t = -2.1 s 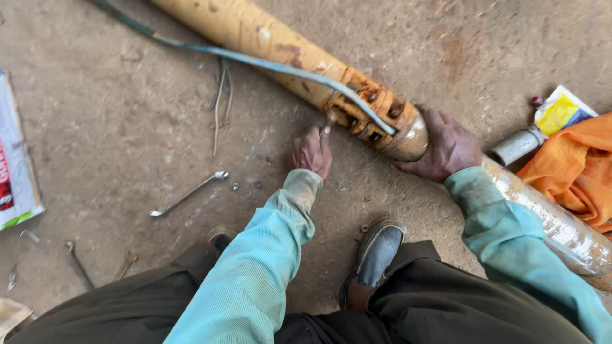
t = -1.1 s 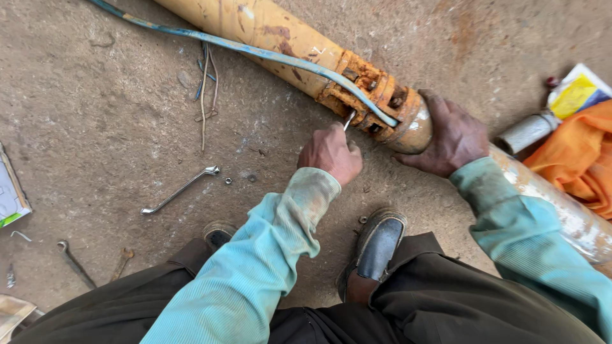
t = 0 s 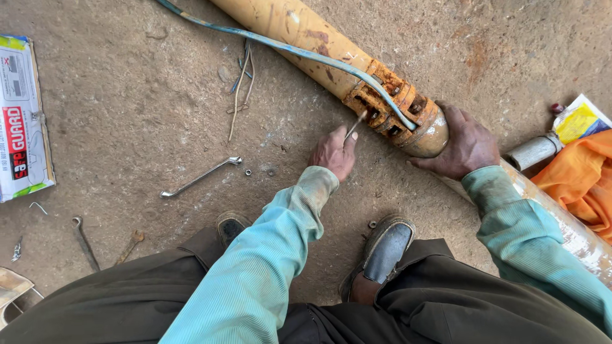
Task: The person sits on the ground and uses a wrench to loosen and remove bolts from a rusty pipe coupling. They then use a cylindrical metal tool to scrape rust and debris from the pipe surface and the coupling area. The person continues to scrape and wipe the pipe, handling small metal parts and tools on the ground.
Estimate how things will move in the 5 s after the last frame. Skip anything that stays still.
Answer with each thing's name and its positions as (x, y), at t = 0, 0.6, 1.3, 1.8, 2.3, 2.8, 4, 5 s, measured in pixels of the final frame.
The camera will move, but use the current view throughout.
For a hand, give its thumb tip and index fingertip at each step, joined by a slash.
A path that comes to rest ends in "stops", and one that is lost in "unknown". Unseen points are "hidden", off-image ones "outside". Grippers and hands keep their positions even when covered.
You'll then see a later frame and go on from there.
long rusty pump pipe with coupling and blue cable: (384, 100) (383, 108) (373, 110) (366, 151) (358, 177) (364, 151) (377, 105) (310, 82)
small open-ended wrench: (353, 129) (367, 129) (360, 138) (344, 188) (337, 213) (350, 182) (360, 127) (271, 58)
left hand: (356, 136)/(349, 143) (368, 152)/(359, 145) (358, 163)/(350, 152) (346, 201)/(316, 162) (335, 231)/(312, 189) (345, 204)/(340, 193) (363, 139)/(355, 138) (284, 88)/(277, 43)
right hand: (414, 162)/(437, 102) (410, 168)/(436, 107) (377, 151)/(406, 89) (368, 186)/(381, 134) (361, 212)/(370, 159) (371, 184)/(379, 136) (390, 159)/(430, 103) (578, 260)/(605, 290)

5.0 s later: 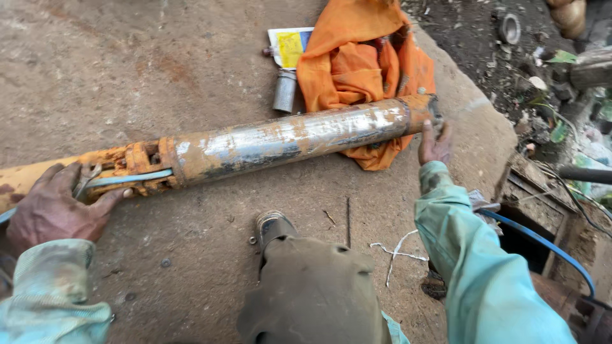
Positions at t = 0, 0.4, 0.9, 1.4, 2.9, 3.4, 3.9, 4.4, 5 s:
long rusty pump pipe with coupling and blue cable: (134, 169) (198, 152) (201, 134) (180, 164) (167, 184) (174, 188) (163, 188) (179, 163) (207, 97)
small open-ended wrench: (84, 182) (149, 160) (141, 106) (126, 195) (89, 206) (98, 210) (86, 213) (102, 167) (135, 84)
metal cylinder tool with rod handle: (285, 91) (285, 91) (285, 91) (285, 91) (285, 91) (260, 59) (251, 38) stops
orange cloth: (363, 67) (363, 67) (363, 67) (363, 67) (374, 50) (363, 37) (319, 40) stops
yellow, white and blue pouch: (291, 47) (291, 47) (291, 47) (291, 47) (291, 47) (291, 66) (281, 56) stops
left hand: (124, 191)/(77, 166) (157, 170)/(147, 167) (165, 122)/(131, 118) (151, 208)/(100, 173) (131, 223)/(76, 185) (136, 234)/(81, 197) (126, 234)/(71, 197) (144, 184)/(90, 151) (156, 78)/(121, 77)
right hand: (426, 98)/(457, 99) (297, 175)/(295, 123) (273, 151)/(252, 93) (260, 183)/(243, 128) (323, 93)/(322, 76) (299, 58)/(296, 44) (257, 184)/(263, 132) (276, 158)/(282, 118) (283, 58)/(296, 56)

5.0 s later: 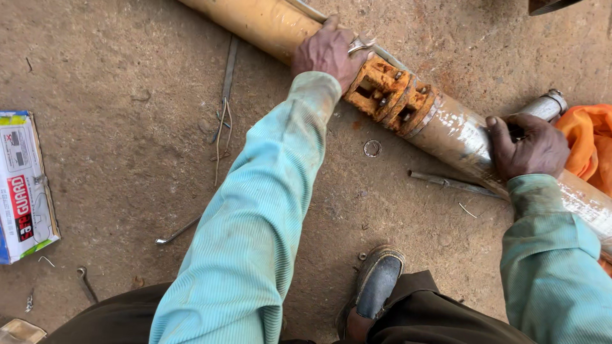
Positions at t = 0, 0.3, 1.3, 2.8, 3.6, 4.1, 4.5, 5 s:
long rusty pump pipe with coupling and blue cable: (392, 96) (401, 94) hidden (390, 90) (373, 92) (371, 99) (357, 114) (356, 116)
small open-ended wrench: (354, 47) (370, 40) (359, 111) (370, 107) (355, 115) (323, 119) (342, 128) (341, 130)
left hand: (373, 54)/(350, 35) (382, 39)/(360, 36) (362, 116)/(362, 117) (375, 119)/(360, 118) (367, 129)/(344, 88) (322, 131)/(320, 136) (334, 143)/(328, 145) (328, 160)/(324, 151)
right hand: (488, 115)/(500, 120) (506, 116)/(515, 116) unknown

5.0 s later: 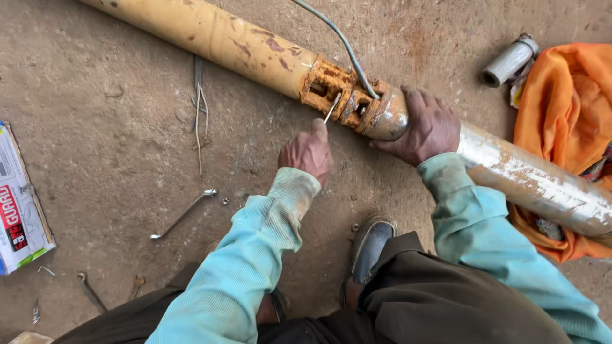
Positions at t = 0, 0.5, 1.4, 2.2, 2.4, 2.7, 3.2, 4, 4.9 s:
long rusty pump pipe with coupling and blue cable: (342, 96) (354, 110) (354, 150) (344, 125) (345, 130) (338, 143) (341, 138) (345, 192) (337, 169)
small open-ended wrench: (330, 112) (339, 131) (337, 175) (323, 143) (320, 154) (319, 164) (326, 162) (326, 223) (318, 194)
left hand: (320, 144)/(316, 136) (340, 157)/(330, 155) (340, 185)/(331, 185) (322, 153)/(319, 160) (320, 171)/(314, 176) (314, 185)/(310, 187) (322, 181)/(319, 184) (331, 237)/(320, 236) (317, 205)/(311, 200)
right hand: (376, 144)/(405, 88) (388, 163)/(415, 99) (388, 193)/(404, 133) (372, 175)/(391, 112) (370, 177)/(388, 117) (365, 187)/(381, 134) (369, 184)/(384, 128) (365, 228)/(372, 167) (357, 207)/(364, 149)

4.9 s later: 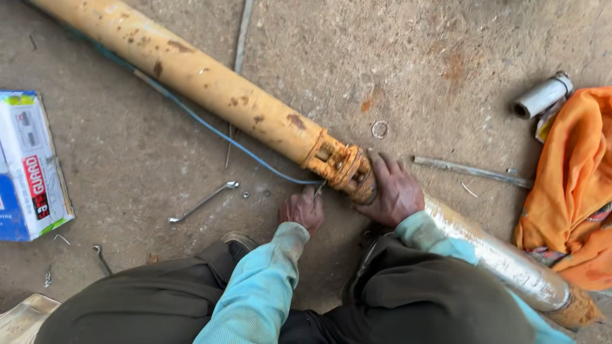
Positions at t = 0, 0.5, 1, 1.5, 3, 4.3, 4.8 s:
long rusty pump pipe with coupling and blue cable: (342, 166) (345, 134) (325, 148) (307, 137) (308, 132) (316, 132) (316, 133)
small open-ended wrench: (319, 188) (333, 141) hidden hidden (299, 134) (301, 160) (304, 155)
metal cylinder tool with rod handle: (542, 96) (542, 96) (542, 96) (542, 96) (405, 139) (359, 290) (309, 210)
left hand: (318, 199)/(313, 193) (323, 162)/(321, 165) (327, 167)/(321, 163) (303, 161)/(298, 156) (302, 170)/(300, 137) (277, 193)/(279, 164) (283, 178)/(269, 153)
right hand: (357, 207)/(372, 151) (348, 174)/(369, 121) (330, 186)/(349, 138) (307, 176)/(308, 129) (389, 122)/(402, 105) (315, 178)/(312, 127) (318, 178)/(311, 125)

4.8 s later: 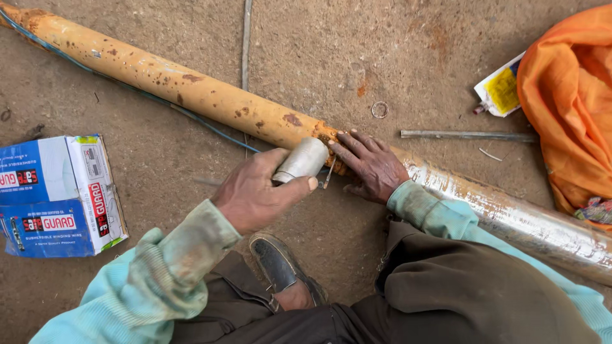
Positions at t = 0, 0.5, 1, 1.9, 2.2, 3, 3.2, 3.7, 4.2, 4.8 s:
long rusty pump pipe with coupling and blue cable: (339, 150) (336, 159) (339, 162) (349, 161) (351, 159) (376, 143) (376, 143) (368, 147) (388, 105) (376, 116)
small open-ended wrench: (330, 171) hidden hidden hidden (343, 179) (427, 78) (421, 101) (397, 166) (442, 91) (414, 110)
metal cylinder tool with rod handle: (300, 162) (321, 188) (324, 153) (329, 178) (326, 199) (300, 193) (300, 193) (276, 208) (291, 204) (316, 122)
left hand: (307, 188)/(292, 169) (310, 214)/(316, 159) (326, 198)/(322, 141) (333, 213)/(327, 160) (330, 224)/(328, 179) (318, 208)/(303, 172) (314, 210)/(302, 175) (285, 225)/(272, 203) (299, 220)/(289, 191) (329, 144)/(311, 103)
right hand: (348, 192)/(332, 141) (342, 186)/(326, 158) (342, 188)/(328, 163) (355, 187)/(333, 160) (358, 185)/(339, 158) (415, 87)/(404, 96) (416, 104)/(405, 105) (392, 157)/(392, 151) (434, 89)/(433, 93) (415, 109)/(416, 109)

